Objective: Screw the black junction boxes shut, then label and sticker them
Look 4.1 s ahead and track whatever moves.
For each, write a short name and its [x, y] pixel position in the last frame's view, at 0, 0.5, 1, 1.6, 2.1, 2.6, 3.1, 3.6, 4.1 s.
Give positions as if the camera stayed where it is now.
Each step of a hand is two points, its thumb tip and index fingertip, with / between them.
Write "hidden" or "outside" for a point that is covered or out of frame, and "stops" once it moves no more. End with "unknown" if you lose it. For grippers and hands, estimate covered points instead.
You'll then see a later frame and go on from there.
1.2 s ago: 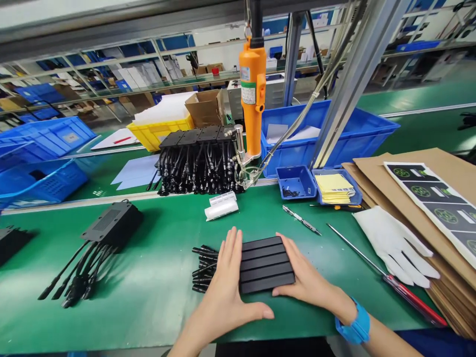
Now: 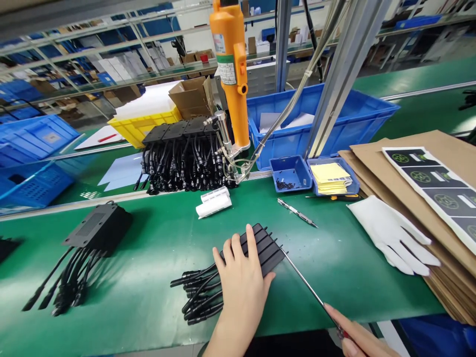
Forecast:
black junction box with cables: [245, 236] [242, 229] [238, 301] [243, 290] [233, 282] [192, 269] [178, 272] [165, 266] [176, 284]
black junction box with cables: [253, 244] [250, 235] [255, 278] [257, 263] [247, 263] [219, 258] [207, 267] [198, 270] [207, 278]
black junction box with cables: [259, 250] [256, 260] [272, 326] [271, 311] [257, 283] [236, 269] [226, 271] [231, 278] [231, 278]
black junction box with cables: [264, 257] [261, 278] [293, 336] [289, 329] [268, 286] [263, 280] [257, 274] [261, 269] [267, 274]
black junction box with cables: [269, 264] [265, 285] [302, 292] [299, 286] [277, 268] [296, 252] [295, 257] [291, 262] [297, 260]
long red-handled screwdriver: hidden [384, 260] [377, 251] stops
left hand: [263, 266]/[250, 225] [264, 284]/[234, 221] [230, 278]/[274, 273] [242, 255]/[282, 267] [234, 258]/[247, 257] [194, 257]/[197, 254] [179, 261]/[184, 251] [176, 274]/[174, 233] [212, 314]/[198, 254]

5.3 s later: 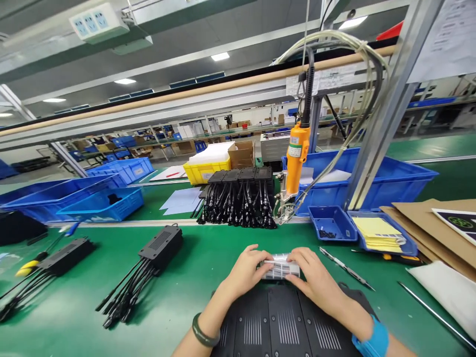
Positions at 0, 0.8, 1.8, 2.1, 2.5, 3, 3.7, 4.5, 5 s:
curled white label strip: [280, 267] [282, 266] [283, 267] [282, 266] [283, 269] [285, 266] [267, 247] stops
left hand: [270, 264]/[273, 263] [273, 268]/[277, 268] [279, 270]/[279, 275] [277, 265]/[278, 274] [286, 288]/[285, 272] [285, 278]/[287, 269] outside outside outside
right hand: [290, 271]/[288, 266] [291, 271]/[288, 267] [289, 269]/[282, 263] [288, 273]/[279, 261] [292, 265]/[282, 248] [290, 276]/[276, 261] [339, 344]/[330, 316] [343, 344]/[334, 317] [345, 342]/[334, 314]

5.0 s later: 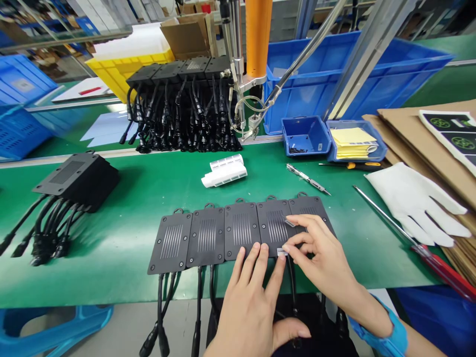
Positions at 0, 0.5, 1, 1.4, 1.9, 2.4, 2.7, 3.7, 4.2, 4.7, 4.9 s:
small white sticker: [290, 222] [291, 230] [322, 245] [321, 245] [319, 245] [320, 245] stops
left hand: [312, 332]/[285, 255] [310, 311]/[276, 260] [339, 306]/[315, 251] [343, 304]/[316, 251] [336, 311]/[323, 250] [336, 305]/[323, 251] [336, 308]/[316, 259] [245, 300]/[237, 262] [258, 306]/[245, 261] [234, 289]/[238, 261] [227, 282]/[234, 256]
right hand: [291, 239]/[286, 221] [310, 256]/[295, 229] [324, 236]/[321, 221] [323, 238]/[322, 223] [325, 238]/[323, 224] [327, 235]/[327, 215] [327, 233]/[321, 216] [248, 246]/[249, 257] [248, 246]/[248, 257] [268, 259]/[243, 256] [262, 219]/[245, 220]

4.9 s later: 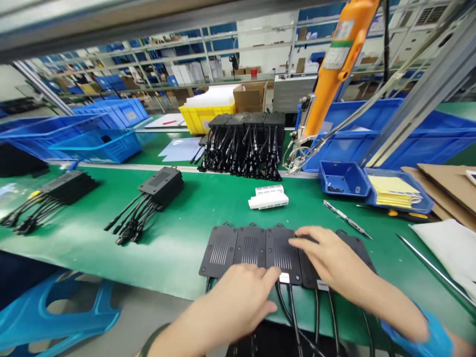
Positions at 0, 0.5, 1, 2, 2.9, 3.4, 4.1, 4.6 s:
curled white label strip: [269, 197] [266, 201] [266, 207] [263, 210] [263, 208] [254, 201] stops
left hand: [270, 299]/[277, 275] [262, 203]/[265, 194] [258, 200]/[259, 201] [257, 203]/[257, 205] [260, 205]/[257, 208] [231, 262]/[235, 247] [248, 312]/[242, 281] [258, 326]/[245, 282]
right hand: [306, 245]/[288, 242] [280, 202]/[281, 203] [276, 204]/[275, 202] [277, 205]/[275, 198] [277, 208]/[265, 201] [252, 265]/[244, 258] stops

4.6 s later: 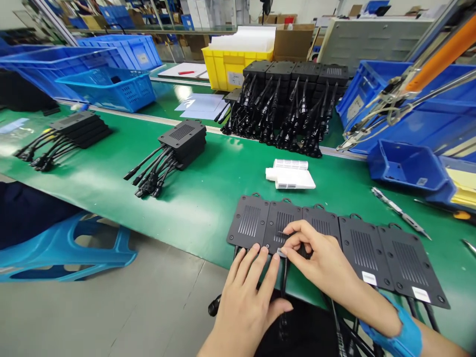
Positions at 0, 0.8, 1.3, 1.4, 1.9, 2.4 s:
small white sticker: hidden [285, 220] [267, 233] [263, 235] [243, 245] [243, 244]
left hand: [299, 307]/[280, 258] [302, 305]/[283, 258] [256, 273]/[253, 244] [240, 266]/[238, 241] [247, 301]/[234, 248] [251, 302]/[235, 246]
right hand: [288, 246]/[284, 236] [299, 248]/[284, 227] [287, 241]/[279, 230] [270, 238]/[268, 239] [248, 236]/[248, 248] [248, 235]/[247, 246]

